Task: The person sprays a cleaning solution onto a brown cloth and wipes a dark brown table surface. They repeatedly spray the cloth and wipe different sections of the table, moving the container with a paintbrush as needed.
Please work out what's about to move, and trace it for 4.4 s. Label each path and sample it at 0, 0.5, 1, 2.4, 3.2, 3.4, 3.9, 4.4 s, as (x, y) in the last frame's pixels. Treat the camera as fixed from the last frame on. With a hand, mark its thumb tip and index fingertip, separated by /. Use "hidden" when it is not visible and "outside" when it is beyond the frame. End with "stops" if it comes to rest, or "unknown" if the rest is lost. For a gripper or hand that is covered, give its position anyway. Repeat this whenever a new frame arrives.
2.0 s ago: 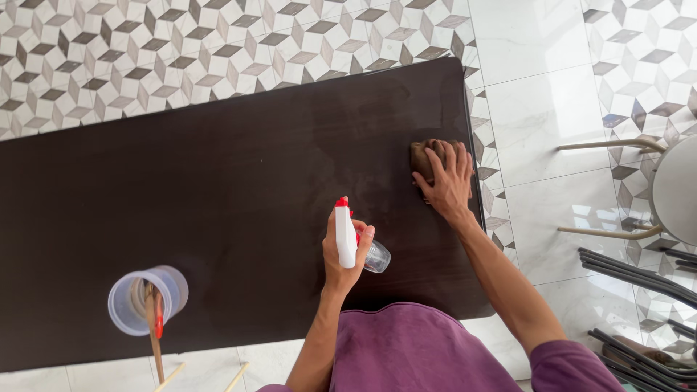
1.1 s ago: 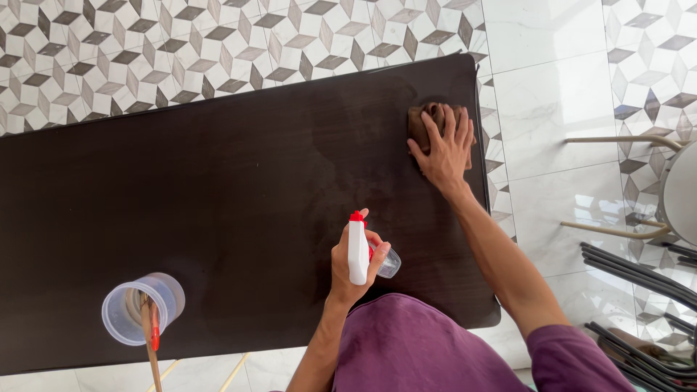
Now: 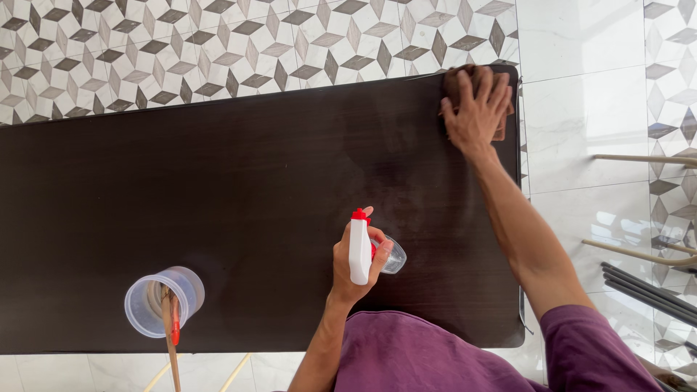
brown folded cloth: (474, 96) (479, 111) (427, 102) (432, 147) (414, 194) (436, 188) (415, 186) (442, 205)
clear spray bottle with white and red head: (368, 249) (359, 251) (352, 249) (342, 256) (345, 297) (342, 303) (344, 319) (341, 324)
left hand: (389, 241)/(371, 210) (380, 242)/(362, 211) (372, 239)/(353, 210) (365, 245)/(341, 215) (366, 284)/(339, 253) (363, 290)/(338, 260) (364, 307)/(338, 275) (362, 311)/(336, 279)
right hand: (443, 103)/(461, 73) (457, 115)/(476, 89) (397, 107)/(411, 82) (413, 160)/(421, 134) (393, 208)/(397, 184) (417, 197)/(425, 173) (388, 199)/(396, 172) (422, 213)/(428, 187)

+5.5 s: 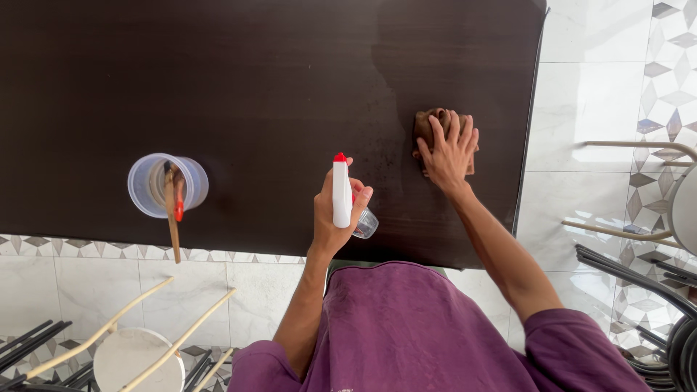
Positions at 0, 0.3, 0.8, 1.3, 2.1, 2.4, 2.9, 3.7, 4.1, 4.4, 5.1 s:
brown folded cloth: (442, 137) (424, 133) (459, 120) (428, 124) (431, 127) (450, 116) (430, 144) (429, 156) (453, 155) (436, 161) (454, 175)
clear spray bottle with white and red head: (348, 201) (351, 197) (354, 190) (354, 186) (355, 188) (354, 192) (356, 196) (352, 210) (352, 213) (354, 215) (355, 226)
left hand: (370, 189)/(350, 159) (372, 184)/(354, 154) (374, 179)/(357, 148) (375, 176)/(358, 145) (377, 176)/(359, 144) (378, 181)/(360, 149) (380, 186)/(362, 153) (374, 199)/(355, 169) (374, 201)/(354, 172) (375, 206)/(356, 176) (377, 214)/(358, 183)
right hand: (419, 141)/(433, 117) (398, 141)/(409, 115) (437, 123)/(454, 99) (408, 137)/(416, 111) (410, 137)/(416, 113) (426, 117)/(438, 95) (409, 156)/(413, 133) (408, 168)/(412, 146) (433, 159)/(443, 138) (414, 171)/(422, 149) (432, 176)/(444, 156)

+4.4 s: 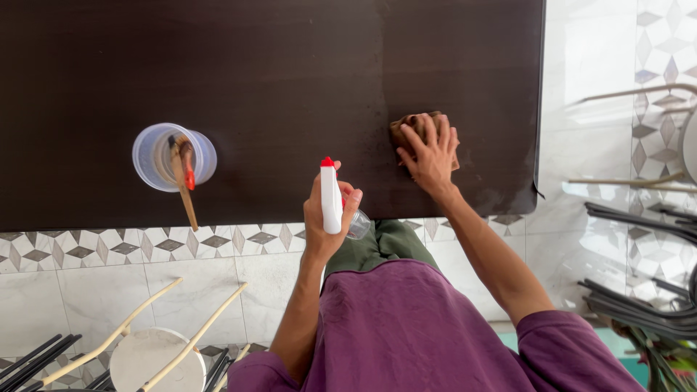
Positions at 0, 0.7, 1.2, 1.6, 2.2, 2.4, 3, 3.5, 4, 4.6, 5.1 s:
brown folded cloth: (421, 139) (441, 165) (431, 193) (521, 191) (490, 223) (507, 223) (443, 269) (385, 261) (369, 242) (358, 242) (338, 290)
clear spray bottle with white and red head: (339, 204) (339, 242) (363, 250) (404, 272) (418, 288) (398, 280) (355, 294) (318, 298) (303, 286) (282, 294) (281, 310)
left hand: (358, 192)/(337, 163) (361, 200)/(339, 170) (371, 203)/(352, 173) (381, 210)/(364, 180) (395, 209)/(378, 178) (387, 204)/(371, 176) (372, 206)/(346, 178) (361, 190)/(333, 172) (364, 190)/(337, 171) (360, 200)/(326, 173) (342, 216)/(321, 176)
right hand: (400, 152)/(405, 128) (419, 155)/(429, 133) (408, 192)/(415, 169) (484, 170)/(505, 152) (450, 200)/(461, 177) (478, 198)/(489, 175) (437, 188)/(452, 169) (412, 179)/(409, 175) (395, 177)/(398, 174) (400, 179)/(411, 173) (406, 193)/(419, 177)

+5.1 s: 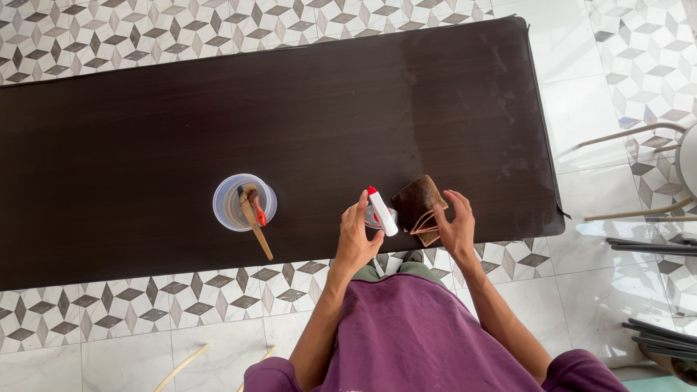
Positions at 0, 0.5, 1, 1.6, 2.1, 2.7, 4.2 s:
translucent plastic container with paintbrushes: (244, 203) (244, 203) (244, 203) (244, 203) (244, 203) (244, 203) (297, 183)
left hand: (381, 230)/(362, 191) (364, 227)/(351, 206) (377, 221)/(366, 209) (389, 212)/(378, 203) (343, 213)/(333, 204) (301, 211)/(277, 193) (293, 193)/(282, 181)
right hand: (436, 206)/(446, 192) (420, 213)/(422, 195) (424, 211)/(424, 191) (442, 196)/(436, 176) (403, 195)/(408, 168) (354, 201)/(363, 179) (339, 187)/(335, 173)

